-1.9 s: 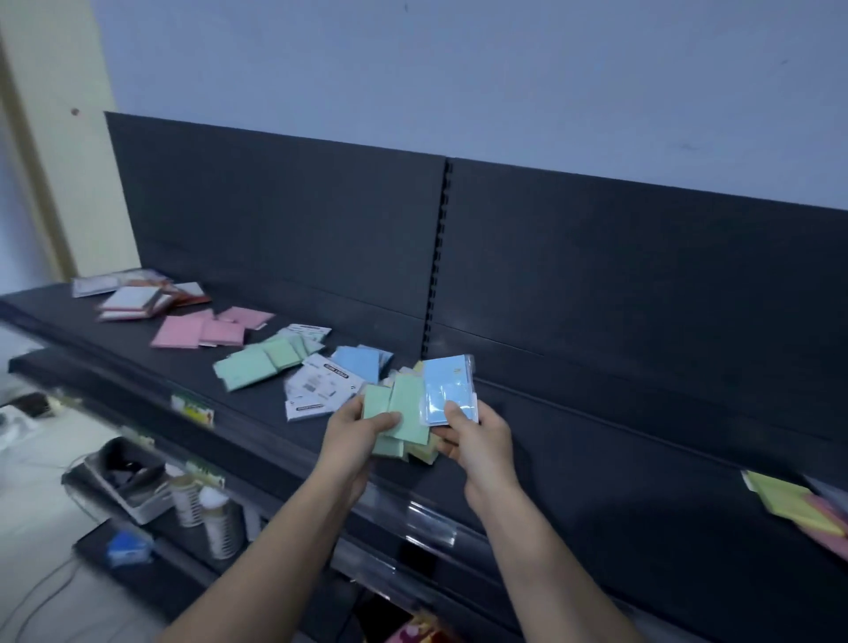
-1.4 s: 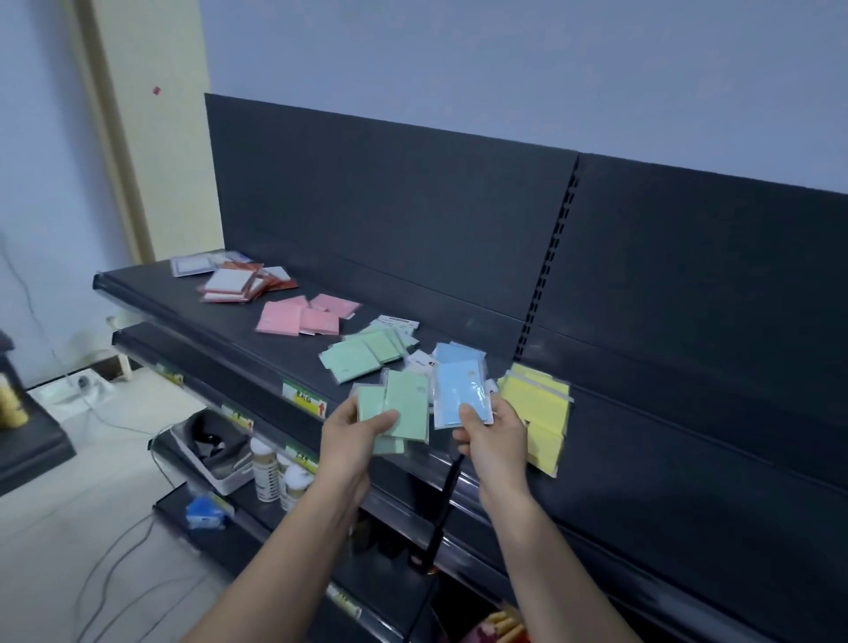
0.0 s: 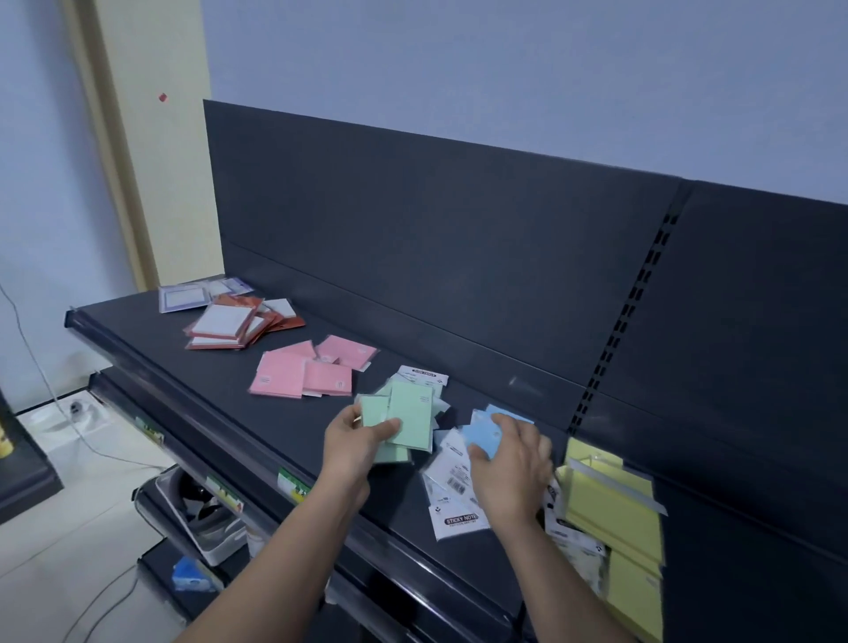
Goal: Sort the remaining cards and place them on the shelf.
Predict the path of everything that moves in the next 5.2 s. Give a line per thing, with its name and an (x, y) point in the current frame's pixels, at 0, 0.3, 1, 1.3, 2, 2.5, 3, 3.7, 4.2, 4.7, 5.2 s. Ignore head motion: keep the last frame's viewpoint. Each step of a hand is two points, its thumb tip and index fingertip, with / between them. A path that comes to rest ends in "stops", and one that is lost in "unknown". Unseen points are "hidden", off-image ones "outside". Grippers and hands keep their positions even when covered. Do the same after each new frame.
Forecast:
bunch of green sticky note packs: (400, 419) (372, 407) (374, 404) (367, 419) stops
left hand: (400, 428)/(385, 410) (357, 408)/(362, 398) (344, 404)/(358, 380) (409, 416)/(424, 392) (731, 613)/(733, 576) outside outside outside outside outside outside
right hand: (475, 436)/(494, 413) (385, 404)/(407, 376) (391, 413)/(401, 400) (458, 430)/(473, 408) outside outside outside outside outside outside outside

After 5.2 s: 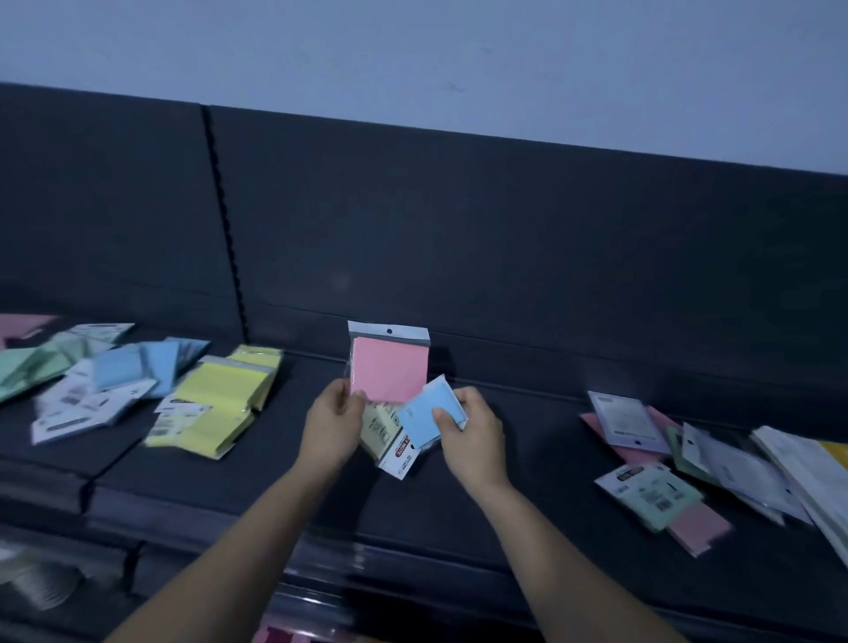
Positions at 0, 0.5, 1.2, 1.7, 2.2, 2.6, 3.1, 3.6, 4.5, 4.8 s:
yellow sticky note pack: (379, 431) (207, 442) outside outside outside outside outside outside outside outside
large pink sticky note pack: (388, 366) (205, 370) outside outside (37, 368) outside outside outside outside outside
blue sticky note pack: (429, 414) (238, 401) (25, 424) (78, 388) (64, 424) stops
left hand: (358, 390)/(366, 399) (162, 402)/(179, 404) outside outside outside outside outside outside outside outside
right hand: (442, 410)/(443, 407) (260, 393)/(262, 392) (80, 411)/(87, 398) (117, 374)/(128, 357) (71, 378)/(52, 340) outside outside outside outside outside

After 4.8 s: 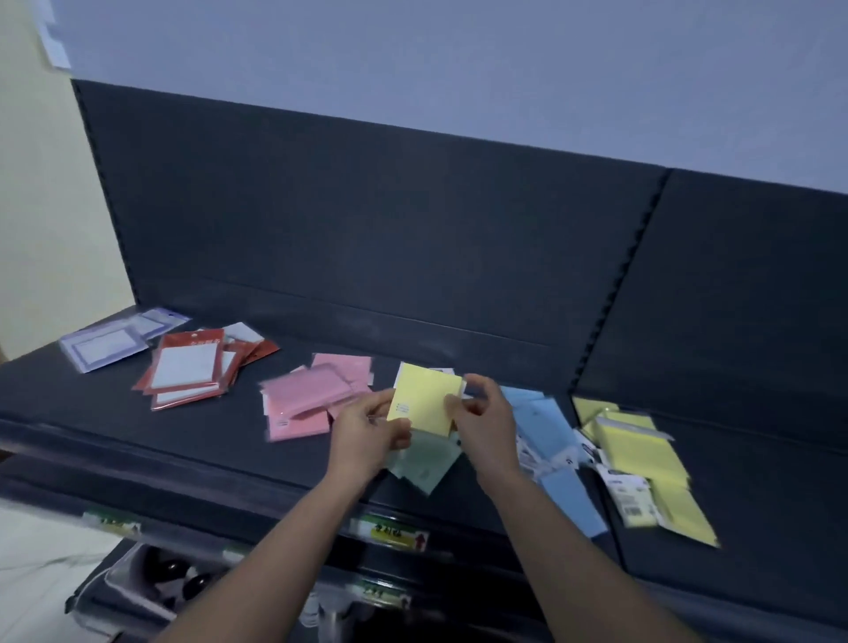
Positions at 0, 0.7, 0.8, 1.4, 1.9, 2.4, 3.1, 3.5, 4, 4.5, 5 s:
yellow sticky note pack: (427, 398) (639, 438) (645, 441) (649, 456) stops
left hand: (402, 426)/(409, 399) (641, 459)/(631, 444) (650, 463)/(630, 455) (679, 451)/(661, 422) (819, 498)/(807, 475) outside outside outside outside outside outside
right hand: (448, 395)/(458, 378) (648, 451)/(652, 437) (652, 463)/(658, 449) (718, 483)/(715, 458) outside outside outside outside outside outside outside

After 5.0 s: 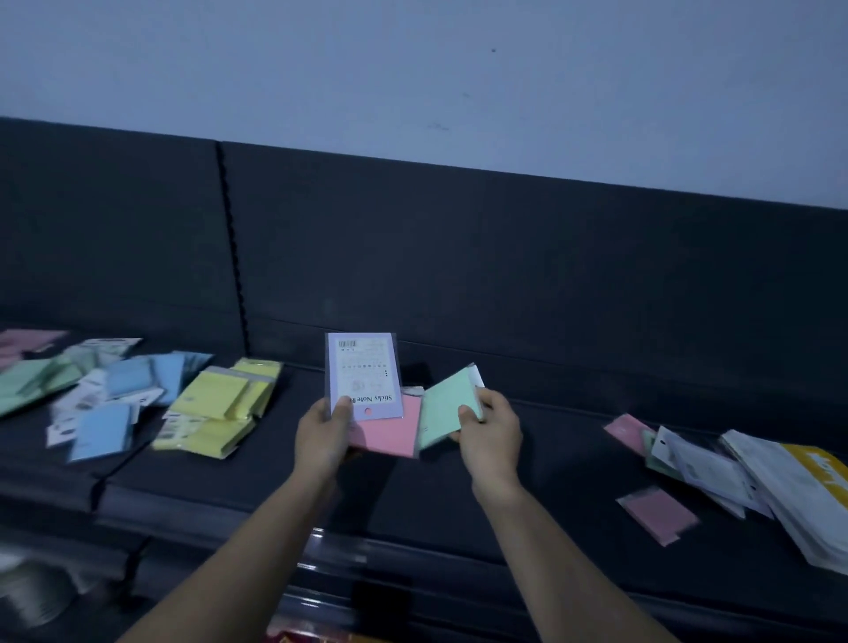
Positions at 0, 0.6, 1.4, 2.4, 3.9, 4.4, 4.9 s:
purple-bordered sticky note pack: (364, 375) (111, 388) outside outside outside outside outside
pink sticky note pack: (388, 430) (165, 444) outside outside outside stops
green sticky note pack: (449, 406) (246, 379) (23, 372) (55, 380) stops
left hand: (346, 400)/(357, 408) (100, 415)/(121, 427) outside outside outside outside outside
right hand: (462, 411)/(462, 395) (263, 394)/(251, 382) (36, 368)/(29, 364) outside outside outside outside

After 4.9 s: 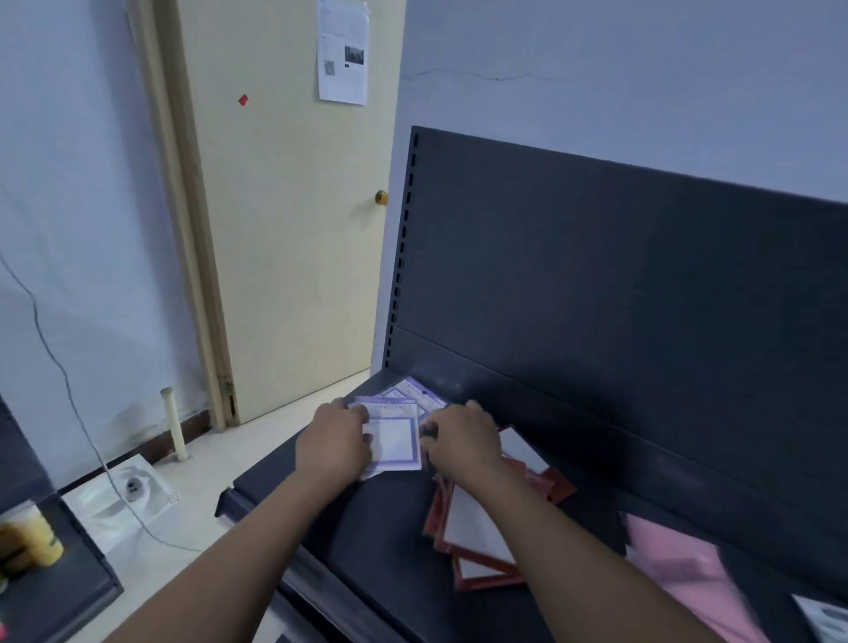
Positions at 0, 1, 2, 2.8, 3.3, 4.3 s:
left hand: (364, 426)/(364, 416) outside/(806, 617) outside unknown
right hand: (429, 428)/(433, 428) outside unknown

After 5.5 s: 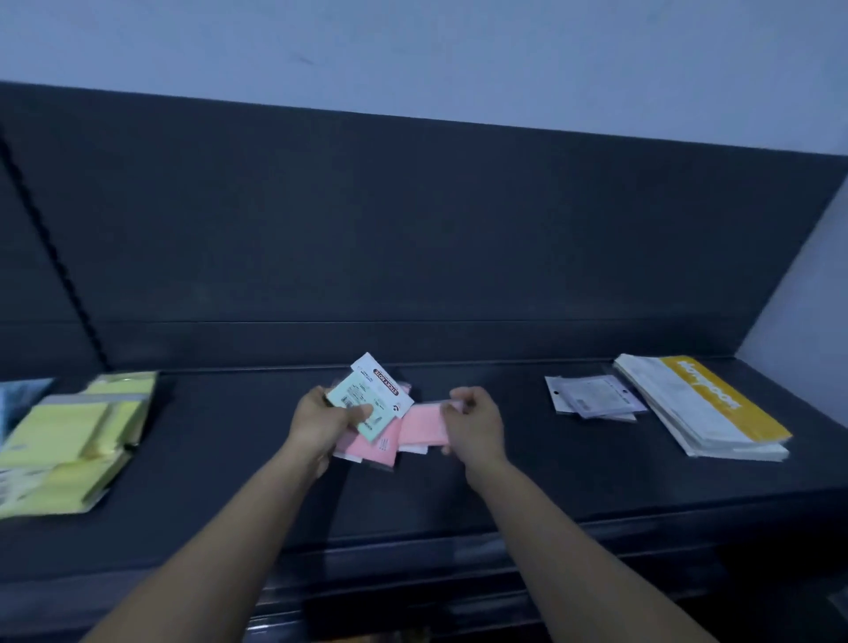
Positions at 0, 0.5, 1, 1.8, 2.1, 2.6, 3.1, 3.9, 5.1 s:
small pink sticky note pack: (425, 424) (167, 434) outside outside outside outside outside outside hidden
pink sticky note pack: (372, 444) (169, 476) outside outside outside outside outside outside hidden
green sticky note pack: (367, 398) (132, 414) outside outside outside outside outside outside hidden
left hand: (370, 415)/(351, 400) (119, 410)/(114, 431) outside outside outside outside outside outside (93, 389)/(111, 373)
right hand: (447, 408)/(446, 396) (253, 408)/(243, 397) outside outside outside outside outside outside (167, 406)/(199, 384)

